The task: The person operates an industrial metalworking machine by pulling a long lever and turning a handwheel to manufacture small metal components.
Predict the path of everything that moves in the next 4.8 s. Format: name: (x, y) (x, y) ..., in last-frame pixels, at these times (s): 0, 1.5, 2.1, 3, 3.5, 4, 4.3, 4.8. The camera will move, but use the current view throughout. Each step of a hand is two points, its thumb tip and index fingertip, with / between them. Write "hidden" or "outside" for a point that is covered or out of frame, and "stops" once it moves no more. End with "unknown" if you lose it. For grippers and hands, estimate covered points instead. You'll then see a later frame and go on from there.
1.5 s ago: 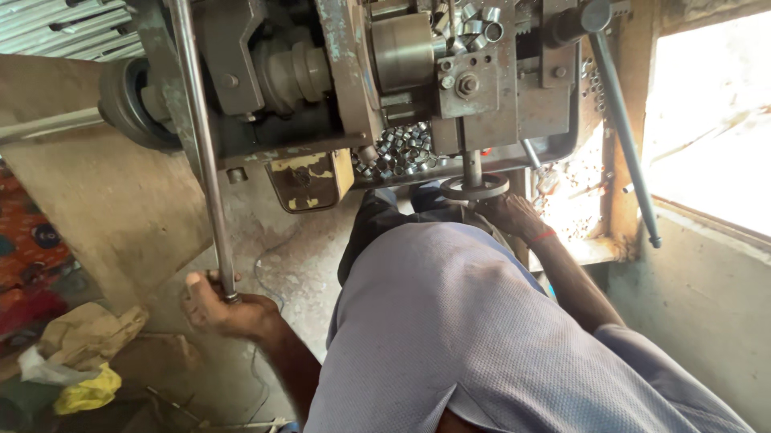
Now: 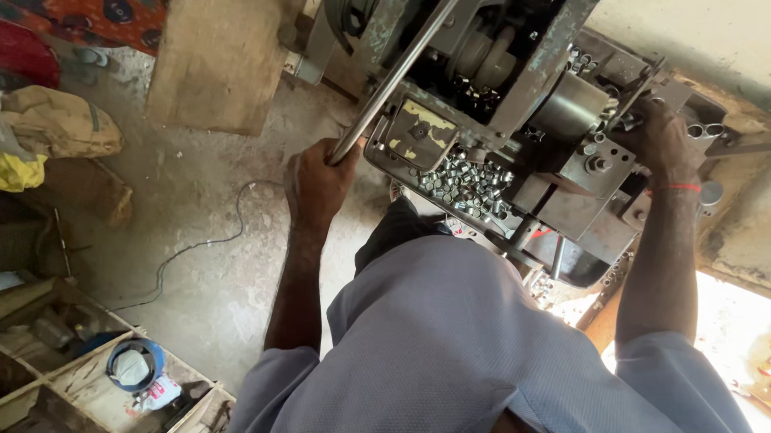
long steel lever: (398, 72) (371, 57) (361, 50) (368, 46) stops
left hand: (362, 142)/(344, 159) (333, 147)/(314, 145) (320, 149)/(302, 159) (325, 146)/(309, 151) (322, 145)/(304, 157) stops
right hand: (606, 122)/(616, 94) (602, 120)/(598, 113) (593, 112)/(587, 100) unknown

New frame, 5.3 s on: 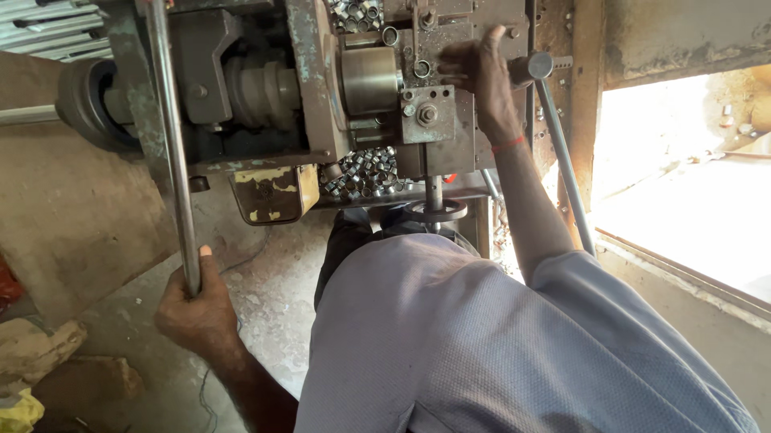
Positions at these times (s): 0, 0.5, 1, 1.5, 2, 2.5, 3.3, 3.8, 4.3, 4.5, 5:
long steel lever: (173, 144) (180, 145) (187, 155) (192, 157) (195, 156) (200, 145) (197, 144) (179, 160) (152, 149) (149, 147) (124, 155)
left hand: (206, 251)/(200, 264) (208, 250)/(199, 260) (209, 250)/(198, 256) (215, 247)/(204, 255) (222, 247)/(209, 252) (238, 255)/(225, 252) (220, 257)/(212, 251) (99, 319)/(141, 300) (61, 315)/(86, 292) (51, 315)/(77, 294) (7, 325)/(32, 312)
right hand: (500, 33)/(446, 55) outside/(440, 55) (506, 7)/(455, 43) (409, 200)/(418, 190) (374, 148)/(376, 113) (361, 118)/(360, 90) (373, 180)/(370, 159) (472, 240)/(468, 242) (426, 223)/(431, 215) (406, 219)/(409, 202) (396, 214)/(408, 228)

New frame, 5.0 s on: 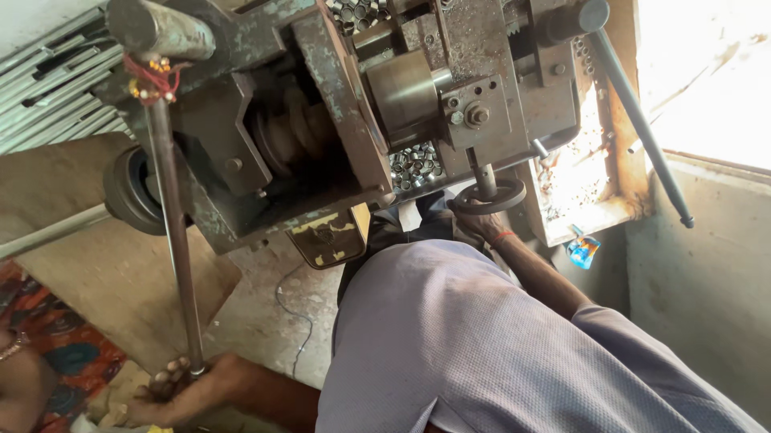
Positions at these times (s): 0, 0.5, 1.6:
left hand: (137, 408)/(151, 388) (126, 412)/(151, 386) (170, 369)/(136, 395)
right hand: (442, 199)/(456, 209) (469, 225)/(465, 227) (542, 192)/(506, 208)

